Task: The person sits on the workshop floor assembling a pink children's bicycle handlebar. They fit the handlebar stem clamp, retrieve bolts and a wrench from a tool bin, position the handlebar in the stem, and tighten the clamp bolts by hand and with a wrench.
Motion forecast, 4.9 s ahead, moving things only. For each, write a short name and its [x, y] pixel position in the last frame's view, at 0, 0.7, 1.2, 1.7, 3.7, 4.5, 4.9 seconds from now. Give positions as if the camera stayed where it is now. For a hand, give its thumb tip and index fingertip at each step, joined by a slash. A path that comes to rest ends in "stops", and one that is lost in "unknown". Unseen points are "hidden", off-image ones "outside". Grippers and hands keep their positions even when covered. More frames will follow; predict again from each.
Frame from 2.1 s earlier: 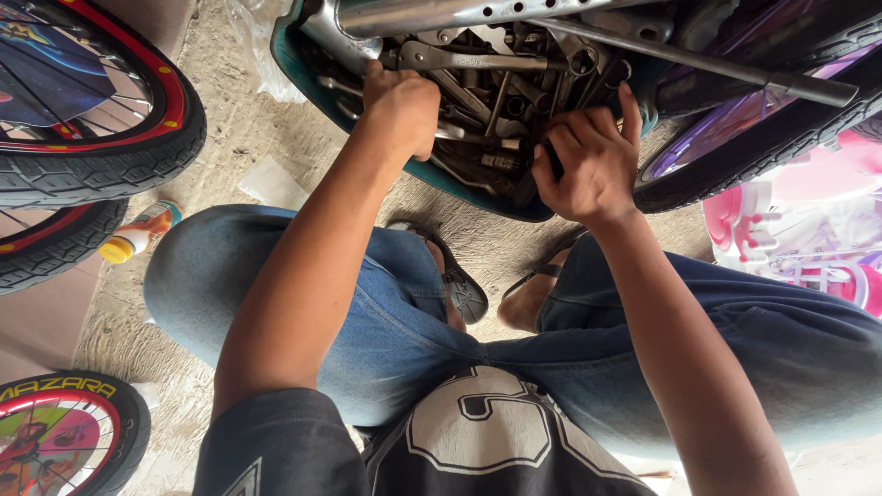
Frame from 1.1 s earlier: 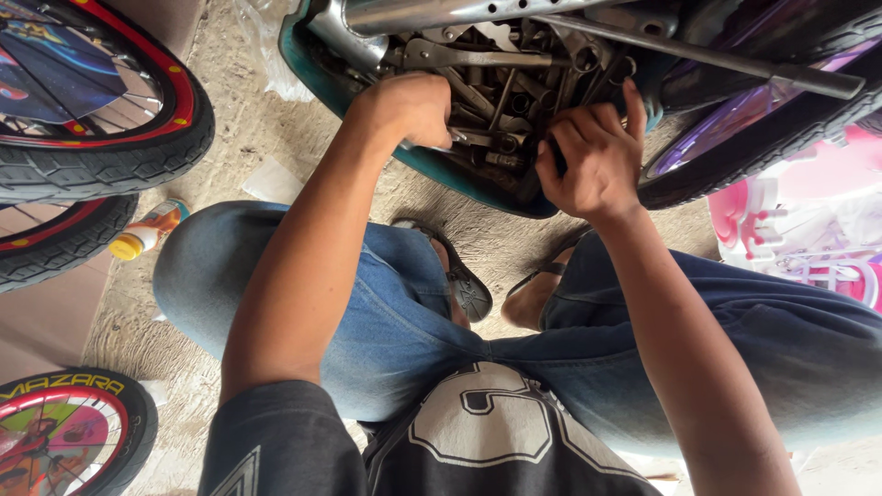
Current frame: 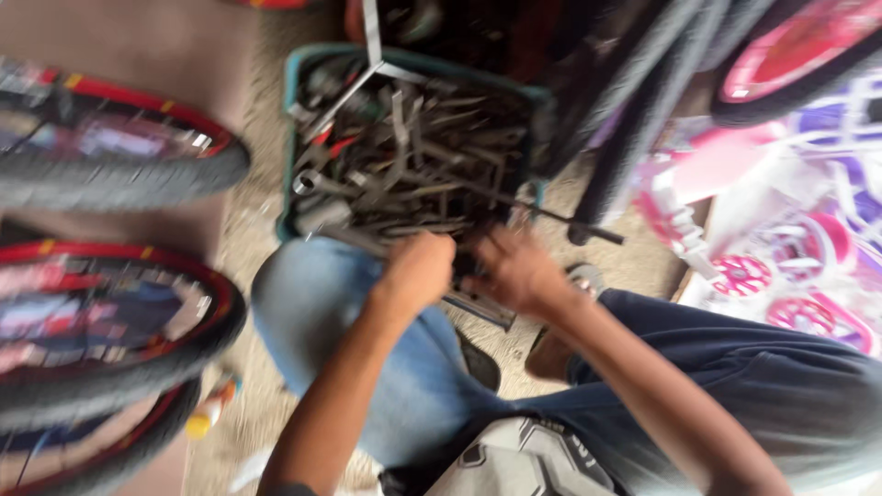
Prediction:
long dark socket wrench rod: [517, 204] [517, 204] [541, 271] [461, 259] hidden hidden hidden
left hand: [438, 258]/[439, 255] [456, 203]/[461, 143] [466, 194]/[468, 166] [433, 249]/[439, 236] unknown
right hand: [468, 283]/[469, 242] [450, 282]/[468, 259] [470, 303]/[474, 271] [482, 279]/[485, 233] [441, 146]/[438, 125] [412, 134]/[414, 116] [394, 137]/[392, 114]

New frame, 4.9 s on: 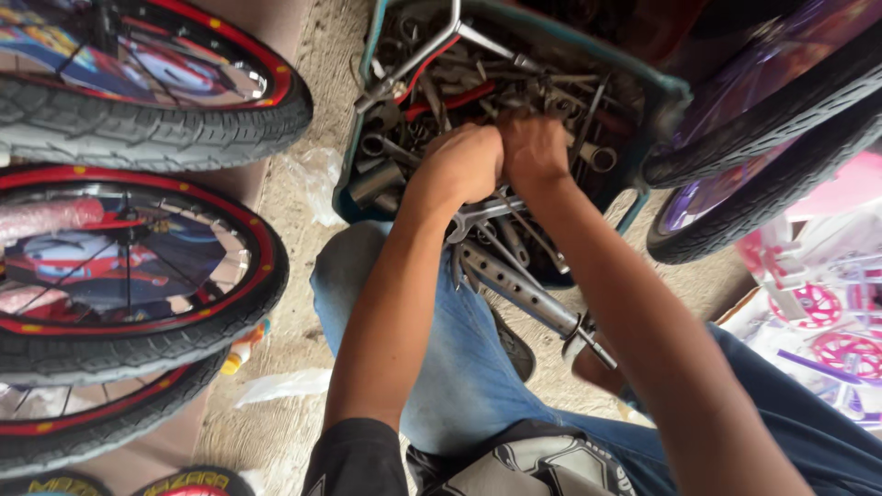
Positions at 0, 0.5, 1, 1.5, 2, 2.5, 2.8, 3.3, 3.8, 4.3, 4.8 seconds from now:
pink handlebar with white stem: hidden hidden [876, 399] [876, 399] [876, 399] [876, 399] [876, 399] [876, 399] [876, 399] [876, 399] [848, 444]
silver combination wrench: hidden [542, 146] [618, 214] [624, 250] [712, 323] [751, 453] outside outside outside outside outside
left hand: [478, 178]/[496, 178] [478, 158]/[492, 162] [584, 147]/[614, 121] [609, 202]/[629, 192] [575, 230]/[590, 210] [567, 409]/[570, 383] outside/[640, 485] outside outside outside [866, 447]/[853, 437]
right hand: [491, 122]/[494, 93] [567, 181]/[574, 200] [634, 262]/[616, 286] [627, 295]/[600, 272] [716, 371]/[700, 352] [752, 487]/[742, 445] outside outside outside outside outside

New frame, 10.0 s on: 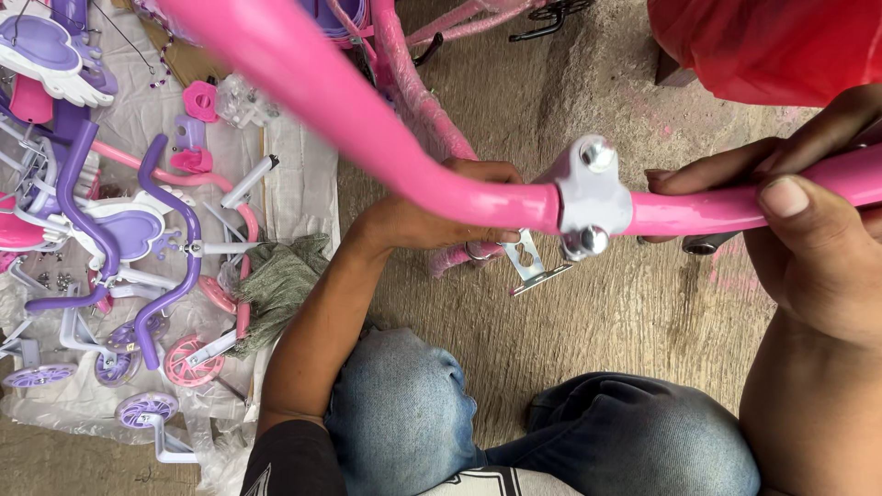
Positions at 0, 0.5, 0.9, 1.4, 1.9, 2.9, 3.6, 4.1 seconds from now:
pink handlebar with white stem: [593, 207] [601, 207] [602, 202] [631, 221] [592, 206] [431, 277] [420, 319] [377, 334]
silver combination wrench: [717, 238] [790, 153] [770, 173] [734, 202] [719, 198] [677, 178] [640, 188] [593, 225]
left hand: [514, 242]/[527, 210] [508, 249]/[523, 215] [508, 246]/[514, 214] [516, 252]/[519, 215] [526, 258]/[530, 218] [459, 290]/[454, 261] [459, 315]/[439, 292] [440, 289]/[406, 295]
right hand: [783, 181]/[791, 183] [775, 155]/[761, 177] [770, 141]/[737, 134] [778, 124]/[784, 102] [750, 131]/[698, 134] [565, 237]/[589, 194] [555, 275]/[576, 239] [511, 315]/[534, 274]

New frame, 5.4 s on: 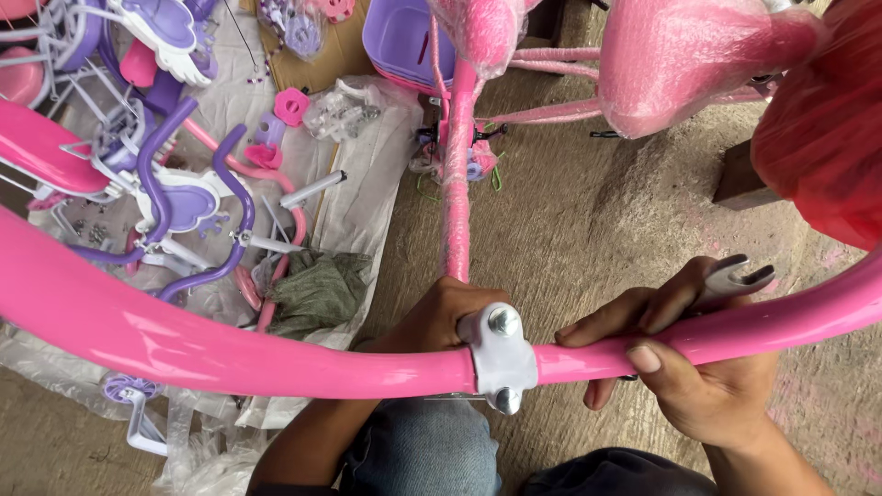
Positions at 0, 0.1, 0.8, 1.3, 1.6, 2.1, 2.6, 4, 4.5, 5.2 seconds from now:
pink handlebar with white stem: [503, 365] [505, 365] [503, 366] [489, 330] [497, 354] [495, 319] [462, 363] [474, 387] [467, 324] [525, 343]
silver combination wrench: [717, 289] [724, 289] [731, 302] [682, 243] [692, 285] [696, 239] [695, 322] [657, 374] [615, 286] [599, 260]
left hand: [506, 356]/[488, 337] [504, 358]/[485, 334] [509, 345]/[490, 323] [508, 339]/[493, 317] [507, 340]/[498, 313] [486, 318]/[491, 292] [512, 330]/[512, 304] [480, 380]/[482, 322] [517, 335]/[501, 301] [539, 348]/[532, 314]
right hand: [638, 350]/[652, 322] [642, 350]/[657, 321] [640, 355]/[657, 338] [621, 296]/[633, 301] [623, 310]/[637, 304] [629, 285]/[645, 290] [589, 368]/[626, 341] [597, 410]/[595, 374] [616, 374]/[583, 312] [557, 330]/[539, 289]

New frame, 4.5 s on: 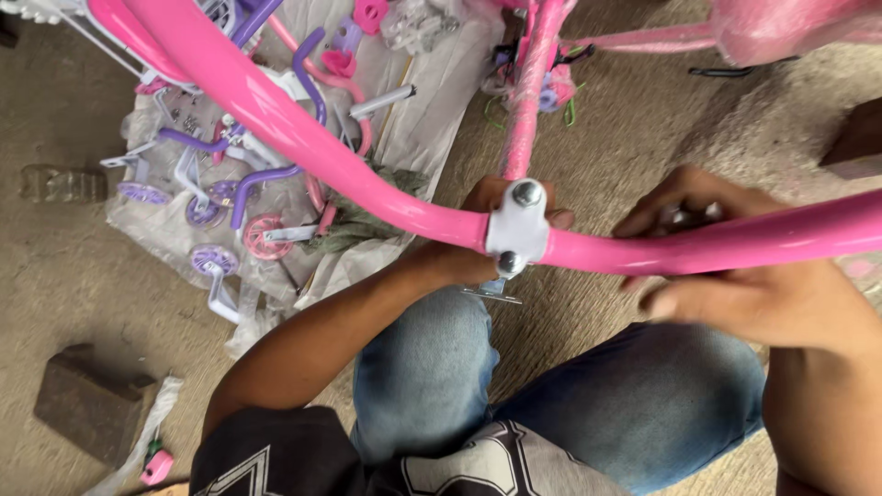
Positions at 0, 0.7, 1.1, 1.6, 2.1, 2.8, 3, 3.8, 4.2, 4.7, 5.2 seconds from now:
pink handlebar with white stem: [518, 237] [572, 267] [563, 260] [570, 239] [537, 235] [543, 233] [541, 233] [532, 238] [532, 223] [516, 260] [509, 250]
silver combination wrench: [682, 218] [672, 177] [635, 209] [647, 172] [598, 184] [600, 187] [593, 164] [572, 176] [562, 167] [549, 200] [600, 190]
left hand: [565, 259]/[555, 224] [585, 273]/[584, 239] [594, 262]/[592, 233] [594, 241]/[591, 224] [574, 233]/[571, 209] [570, 236]/[563, 210] [570, 234]/[564, 211] [569, 230]/[568, 203] [567, 231]/[564, 204] [555, 247]/[543, 234] [564, 244]/[557, 219]
right hand: [660, 303]/[640, 242] [609, 245]/[600, 203] [594, 237]/[571, 198] [594, 231]/[587, 189] [587, 209]/[554, 181] [588, 216]/[548, 184] [578, 212]/[560, 162] [568, 205]/[537, 169] [561, 205]/[529, 163] [547, 238]/[506, 198] [617, 249]/[544, 184]

